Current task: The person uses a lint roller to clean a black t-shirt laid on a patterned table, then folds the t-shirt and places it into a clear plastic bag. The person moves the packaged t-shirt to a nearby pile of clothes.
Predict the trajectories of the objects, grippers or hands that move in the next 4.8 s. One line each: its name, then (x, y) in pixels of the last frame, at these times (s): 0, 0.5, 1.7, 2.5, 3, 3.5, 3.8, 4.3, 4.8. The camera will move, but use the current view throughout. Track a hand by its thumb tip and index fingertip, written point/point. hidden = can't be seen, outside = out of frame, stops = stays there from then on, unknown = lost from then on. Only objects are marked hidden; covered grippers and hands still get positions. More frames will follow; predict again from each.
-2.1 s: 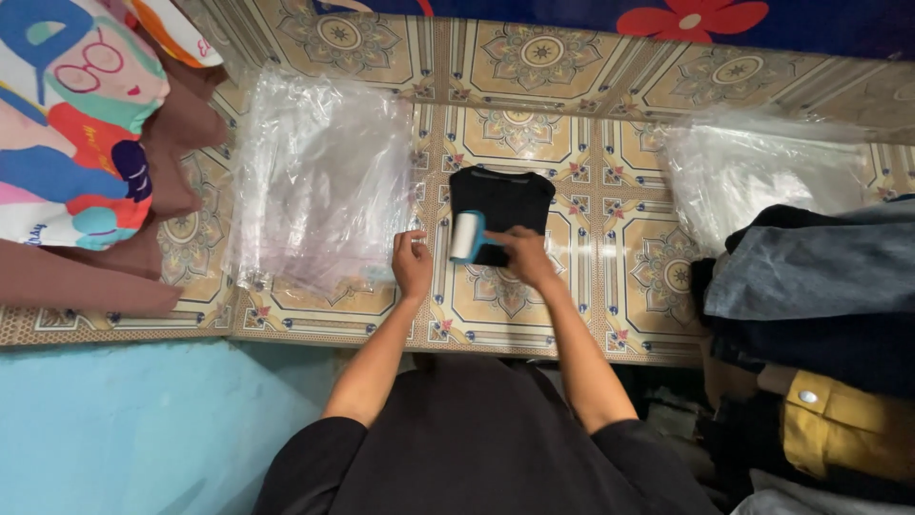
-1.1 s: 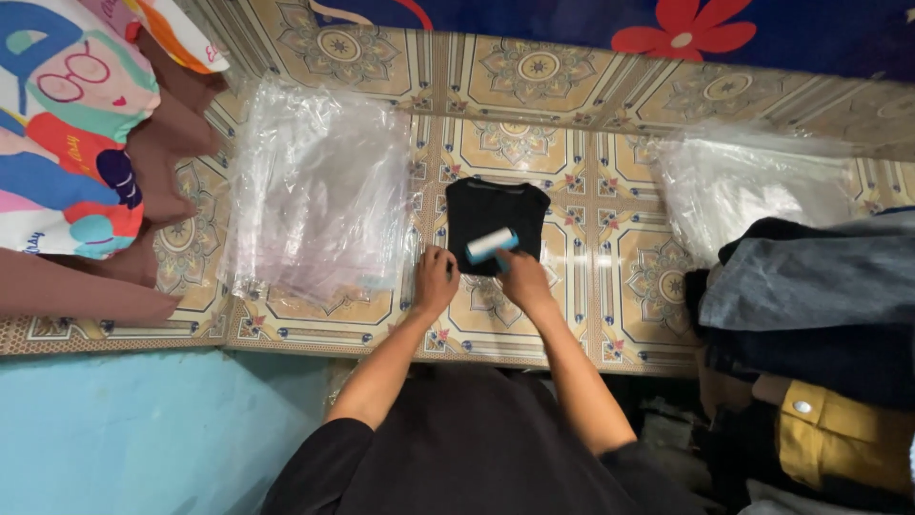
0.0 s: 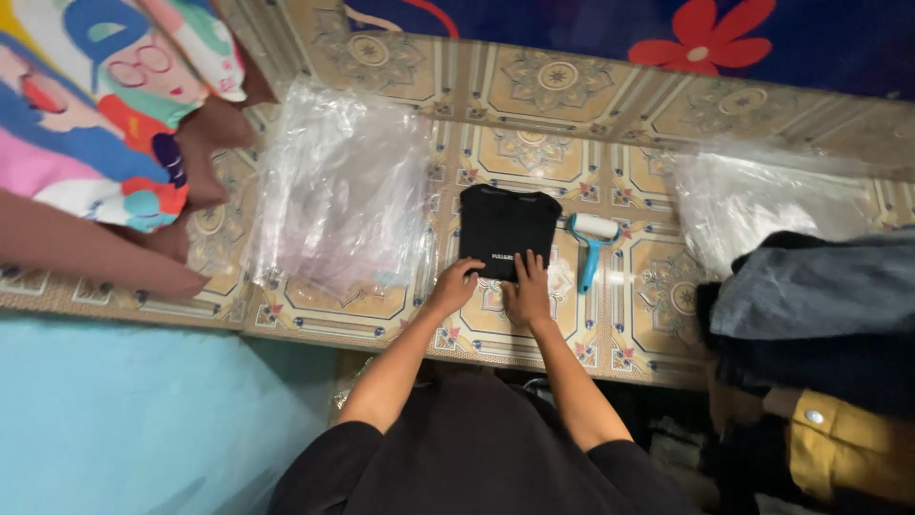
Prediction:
clear plastic bag: hidden hidden (331, 199) (498, 217) (520, 210) (507, 225) (521, 229) stops
left hand: (476, 274)/(486, 266) (391, 253)/(396, 243) (339, 210)/(340, 207) (493, 248)/(494, 245) (501, 229)/(495, 228) (499, 265)/(501, 255) (521, 244)/(523, 244) (486, 217)/(491, 216) (526, 264)/(525, 227)
right hand: (503, 282)/(515, 253) (446, 249)/(445, 234) (355, 204)/(355, 185) (544, 239)/(549, 235) (549, 238)/(572, 218) (529, 242)/(535, 217) (543, 241)/(586, 233) (567, 268)/(584, 248) (556, 246)/(552, 236)

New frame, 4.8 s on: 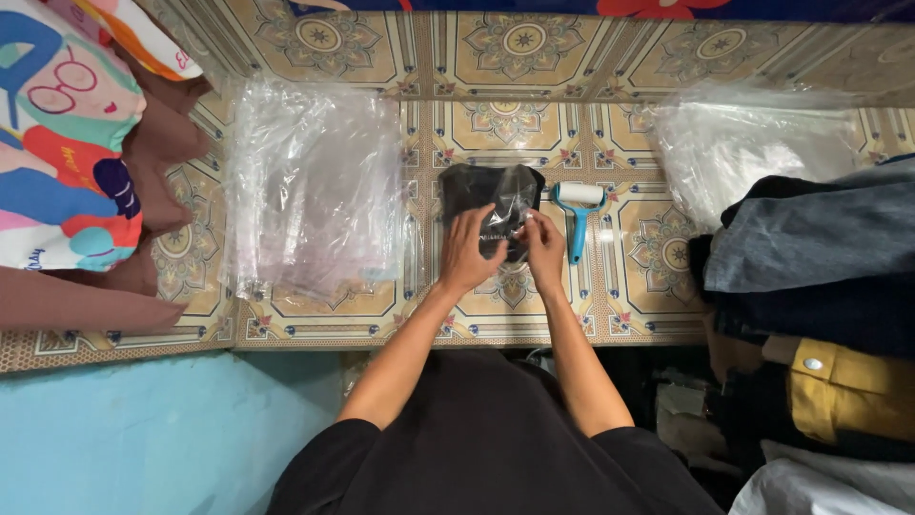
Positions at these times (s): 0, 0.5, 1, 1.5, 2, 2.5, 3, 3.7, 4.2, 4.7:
black t-shirt: (490, 212) (490, 212) (489, 211) (510, 216) (559, 194) (510, 233) (508, 225) (492, 203) (491, 190) (484, 182)
clear plastic bag: (496, 205) (473, 202) (466, 209) (452, 199) (479, 200) (486, 193) (484, 195) stops
left hand: (503, 243)/(497, 205) (420, 189)/(420, 178) (424, 202)/(424, 199) (410, 196)/(414, 190) (455, 218)/(456, 214) (481, 202)/(486, 190) (479, 202)/(484, 189) (512, 211)/(516, 206) (522, 234)/(528, 218) (507, 273)/(510, 251)
right hand: (532, 220)/(528, 210) (522, 228)/(529, 217) (519, 216)/(530, 206) (482, 253)/(505, 220) (548, 207)/(567, 191) (515, 252)/(530, 229) (512, 253)/(526, 227) (502, 228)/(515, 202) (496, 208)/(517, 186) (496, 203)/(506, 175)

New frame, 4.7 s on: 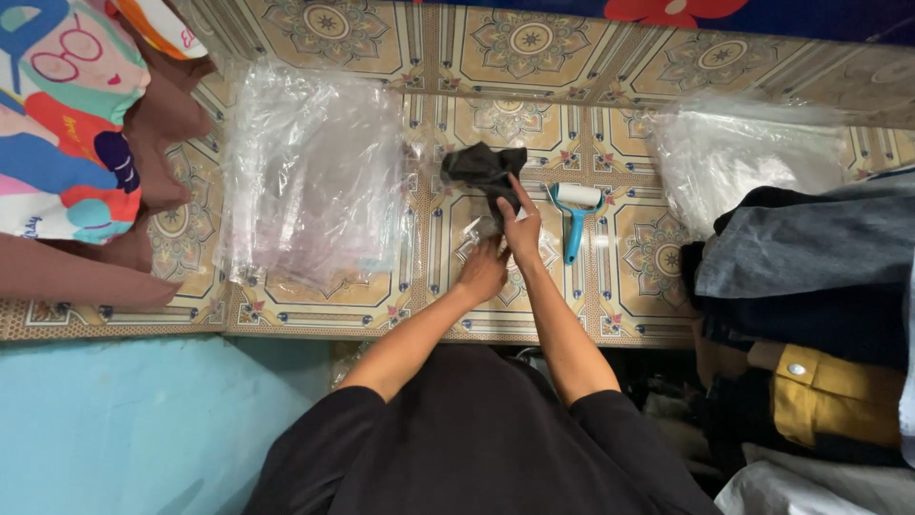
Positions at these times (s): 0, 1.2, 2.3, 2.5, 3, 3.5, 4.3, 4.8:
black t-shirt: (488, 177) (488, 189) (491, 187) (492, 188) (487, 198) (486, 199) (477, 212) (477, 215)
clear plastic bag: (482, 190) (485, 195) (491, 190) (491, 191) (487, 198) (486, 196) (477, 212) (477, 215)
left hand: (506, 269)/(510, 247) (489, 278)/(492, 259) (504, 236)/(487, 198) (493, 234)/(501, 200) (496, 234)/(483, 212) (481, 244)/(482, 219) (492, 263)/(489, 240) (487, 261)/(488, 245)
right hand: (498, 198)/(510, 171) (508, 220)/(527, 194) (493, 240)/(508, 199) (504, 236)/(510, 199) (495, 246)/(501, 213) (496, 231)/(495, 202) (484, 207)/(503, 181) (486, 209)/(499, 191)

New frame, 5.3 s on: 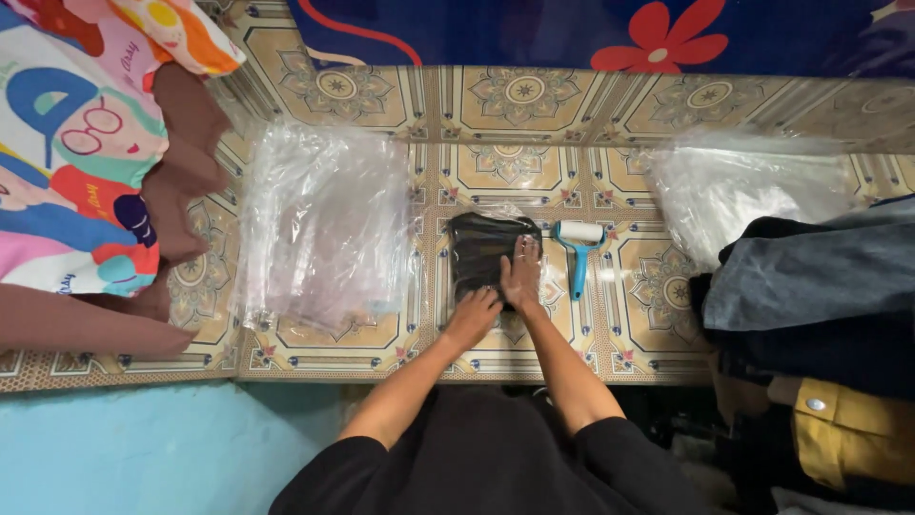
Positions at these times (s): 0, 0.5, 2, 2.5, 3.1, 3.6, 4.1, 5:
black t-shirt: (493, 257) (488, 256) (481, 255) (481, 247) (481, 238) (477, 250) (468, 247) (647, 369)
clear plastic bag: (493, 260) (488, 266) (481, 259) (481, 253) (481, 241) (477, 250) (467, 247) (648, 370)
left hand: (495, 315)/(500, 306) (489, 332)/(491, 333) (448, 299)/(429, 284) (450, 284)/(447, 277) (459, 248)/(453, 255) (447, 291)/(421, 267) (459, 284)/(449, 256) (591, 331)/(591, 313)
right hand: (503, 256)/(519, 234) (490, 298)/(478, 261) (518, 295)/(528, 286) (518, 273)/(525, 265) (519, 247)/(527, 253) (514, 292)/(547, 263) (493, 276)/(527, 251) (622, 382)/(667, 376)

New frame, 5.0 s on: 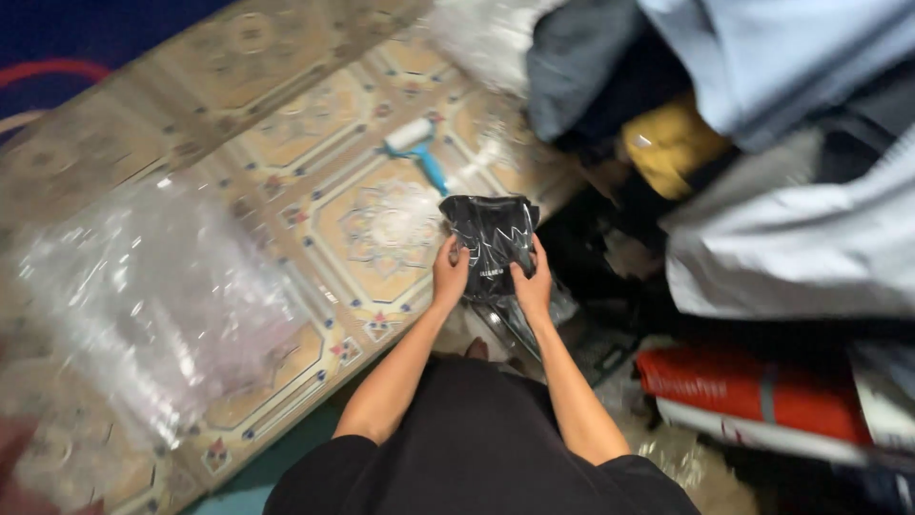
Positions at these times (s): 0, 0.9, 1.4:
black t-shirt: (490, 246) (708, 303) (708, 303)
clear plastic bag: (490, 246) (713, 304) (713, 304)
left hand: (465, 248)/(455, 235) (601, 272)/(610, 265) (832, 205)/(868, 180)
right hand: (513, 264)/(536, 233) (645, 318)/(658, 307) outside

